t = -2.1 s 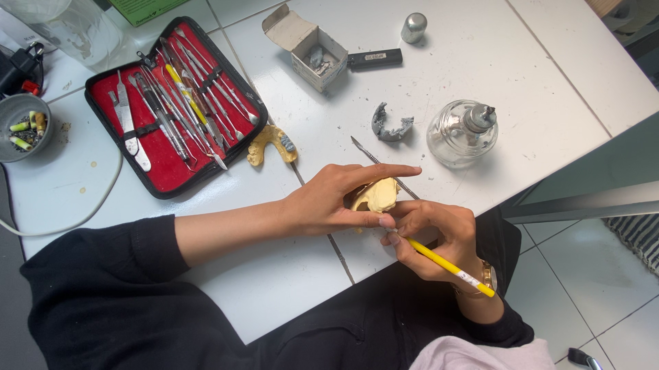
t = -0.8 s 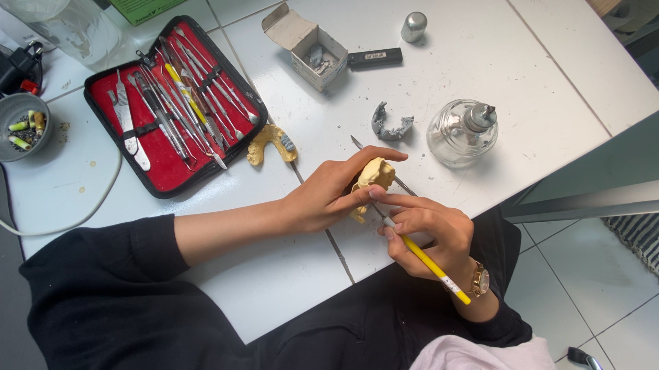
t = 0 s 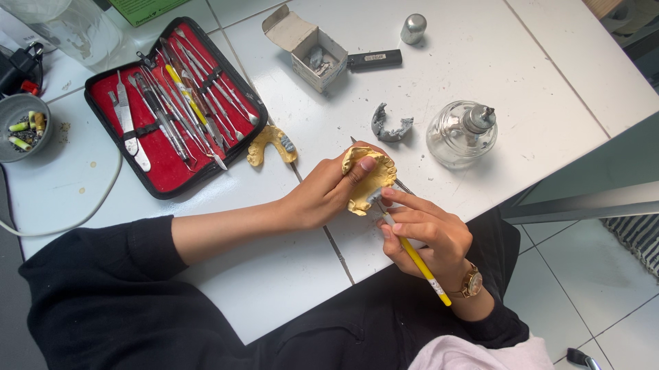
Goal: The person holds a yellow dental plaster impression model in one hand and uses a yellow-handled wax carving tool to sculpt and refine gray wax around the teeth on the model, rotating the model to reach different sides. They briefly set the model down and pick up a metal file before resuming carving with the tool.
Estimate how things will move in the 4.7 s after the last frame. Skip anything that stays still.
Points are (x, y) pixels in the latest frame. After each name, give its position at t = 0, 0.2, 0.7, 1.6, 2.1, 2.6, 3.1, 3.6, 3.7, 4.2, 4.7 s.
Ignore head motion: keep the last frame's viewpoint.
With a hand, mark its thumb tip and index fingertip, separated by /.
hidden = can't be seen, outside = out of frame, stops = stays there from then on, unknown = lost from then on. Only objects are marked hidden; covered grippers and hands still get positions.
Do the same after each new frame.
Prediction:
yellow full-arch dental plaster model: (370, 181) (371, 180) (375, 183) (373, 179) (373, 179) (370, 176) (371, 179) (364, 162) (366, 158) (387, 194) (378, 195)
yellow-handled carving knife: (414, 255) (413, 255) (414, 259) (419, 259) (417, 257) (415, 256) (425, 255) (446, 218) (459, 219) (463, 214) (479, 232)
left hand: (369, 158)/(382, 170) (368, 158)/(379, 174) (370, 159)/(369, 196) (368, 155)/(372, 194) (369, 155)/(372, 192) (367, 153)/(373, 189) (368, 160)/(378, 166) (350, 160)/(377, 132) (355, 162)/(371, 125) (385, 241)/(402, 152) (387, 238)/(392, 163)
right hand: (385, 224)/(400, 224) (385, 224)/(401, 222) (387, 226)/(406, 228) (392, 225)/(408, 225) (390, 224)/(407, 226) (388, 223)/(403, 223) (395, 226)/(410, 222) (420, 197)/(433, 184) (424, 192)/(426, 182) (418, 189)/(443, 178) (455, 194)/(470, 179)

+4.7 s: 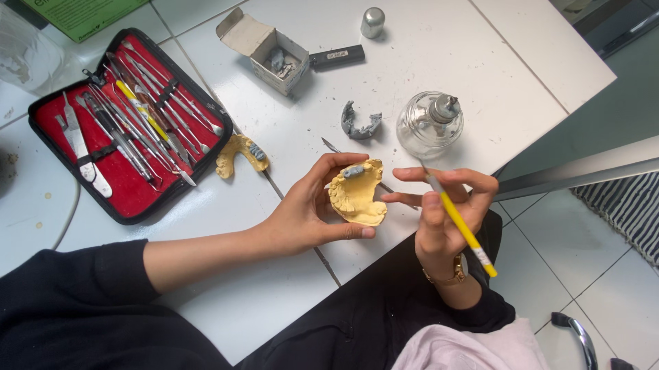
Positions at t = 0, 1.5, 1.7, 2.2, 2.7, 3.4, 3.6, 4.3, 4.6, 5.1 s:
yellow full-arch dental plaster model: (356, 192) (351, 194) (350, 193) (352, 193) (352, 194) (352, 193) (352, 194) (353, 196) (356, 186) (366, 182)
yellow-handled carving knife: (456, 218) (418, 224) (418, 224) (418, 225) (418, 224) (418, 223) (419, 223) (427, 222) (442, 207) (452, 205)
left hand: (369, 234)/(366, 158) (360, 233)/(362, 159) (361, 235)/(364, 160) (361, 234)/(364, 159) (361, 235)/(365, 159) (361, 233)/(364, 159) (361, 232)/(364, 159) (363, 235)/(365, 161) (369, 227)/(374, 152) (377, 223)/(375, 151)
right hand: (430, 183)/(443, 166) (374, 200)/(393, 195) (374, 200)/(393, 195) (374, 200)/(393, 195) (375, 201)/(392, 195) (376, 200)/(393, 193) (375, 200)/(392, 193) (379, 202)/(396, 192) (398, 190)/(419, 176) (410, 187)/(433, 170)

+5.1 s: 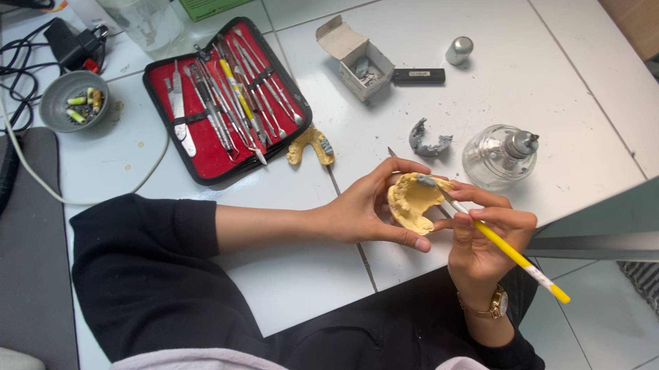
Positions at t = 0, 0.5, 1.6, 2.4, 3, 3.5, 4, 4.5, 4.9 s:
yellow full-arch dental plaster model: (415, 200) (400, 179) (400, 207) (400, 215) stops
yellow-handled carving knife: (500, 243) (499, 263) (442, 285) (441, 290) (438, 291) (437, 297) (448, 294) (442, 290) (437, 293)
left hand: (418, 243)/(430, 173) (386, 176)/(413, 162) (415, 238)/(408, 195) (412, 254)/(409, 203) (411, 259)/(411, 203) (413, 258)/(411, 203) (410, 258)/(410, 202) (413, 255)/(411, 201) (413, 253)/(412, 201)
right hand: (460, 215)/(487, 204) (462, 226)/(493, 221) (400, 247)/(421, 253) (398, 246)/(411, 247) (396, 250)/(410, 249) (397, 248)/(410, 249) (401, 248)/(421, 255) (396, 249)/(411, 247) (396, 249)/(410, 249)

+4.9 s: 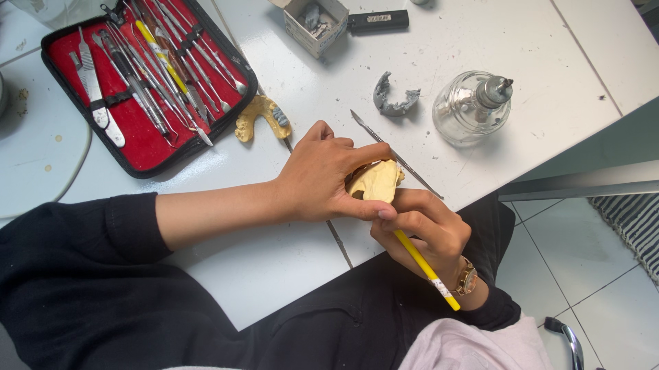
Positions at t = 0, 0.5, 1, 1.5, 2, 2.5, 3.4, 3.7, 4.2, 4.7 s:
yellow-handled carving knife: (417, 257) (418, 259) (426, 249) (428, 247) stops
left hand: (390, 221)/(386, 165) (389, 224)/(383, 165) (387, 205)/(379, 160) (389, 215)/(385, 164) (389, 220)/(384, 166) (389, 218)/(384, 166) (386, 208)/(383, 168) (387, 210)/(384, 169) (390, 205)/(385, 169) (397, 206)/(390, 166)
right hand: (374, 217)/(387, 217) (375, 217)/(392, 221) (381, 208)/(404, 213) (378, 210)/(398, 210) (379, 211)/(397, 211) (381, 212)/(398, 212) (379, 209)/(399, 212) (379, 211)/(395, 212) (384, 211)/(400, 210) (387, 208)/(404, 208)

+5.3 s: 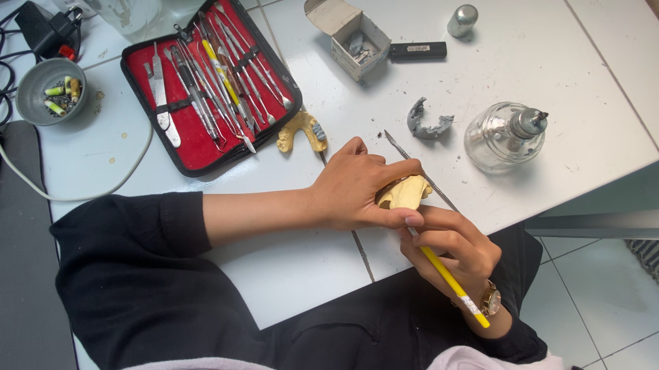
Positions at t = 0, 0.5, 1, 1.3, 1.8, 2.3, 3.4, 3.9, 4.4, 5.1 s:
yellow full-arch dental plaster model: (405, 192) (400, 196) (397, 173) (358, 151) (298, 95) (310, 119) (254, 130) (266, 125) (284, 132) (286, 132)
yellow-handled carving knife: (443, 271) (440, 275) (461, 273) (492, 269) (478, 263) (492, 200) (457, 227) (531, 244) (529, 50) (522, 91)
slim metal wax carver: (429, 180) (429, 180) (429, 180) (429, 180) (429, 180) (429, 180) (429, 180) (487, 178) (481, 51) (471, 107)
left hand: (416, 226)/(412, 183) (413, 231)/(408, 182) (407, 180)/(405, 155) (318, 95)/(379, 146) (224, 107)/(323, 83) (229, 112)/(338, 101) (163, 119)/(300, 128) (175, 119)/(314, 126) (198, 111)/(327, 132) (205, 107)/(330, 135)
right hand: (401, 232)/(418, 234) (399, 231)/(413, 234) (422, 222)/(444, 224) (499, 240)/(464, 206) (451, 209)/(411, 195) (447, 181)/(423, 168) (452, 222)/(462, 207) (519, 199)/(532, 203) (506, 73)/(513, 64) (513, 109)/(509, 95)

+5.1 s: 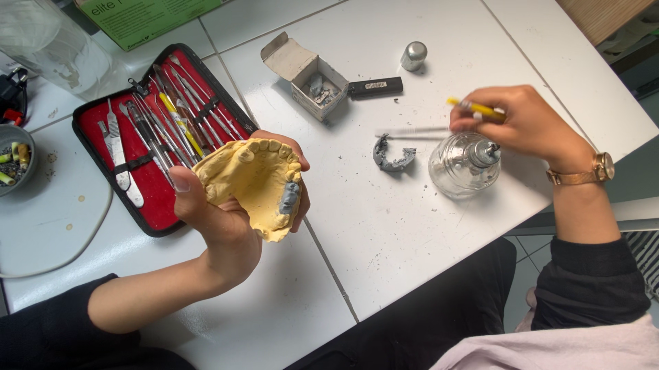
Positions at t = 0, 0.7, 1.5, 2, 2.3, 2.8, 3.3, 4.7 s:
yellow full-arch dental plaster model: (252, 185) (257, 183) (263, 181) (266, 188) (346, 235) (332, 207) stops
yellow-handled carving knife: (478, 109) (632, 92) outside outside outside hidden hidden outside
slim metal wax carver: (432, 132) (575, 88) outside hidden hidden hidden hidden outside
left hand: (163, 177)/(299, 175) (169, 169)/(300, 171) (189, 163)/(297, 175) (206, 170)/(301, 182) (341, 245)/(349, 218) (307, 368)/(202, 322) outside (313, 310)/(294, 315)
right hand: (472, 125)/(467, 112) (567, 92)/(575, 93) outside outside outside (189, 292)/(181, 285) outside outside

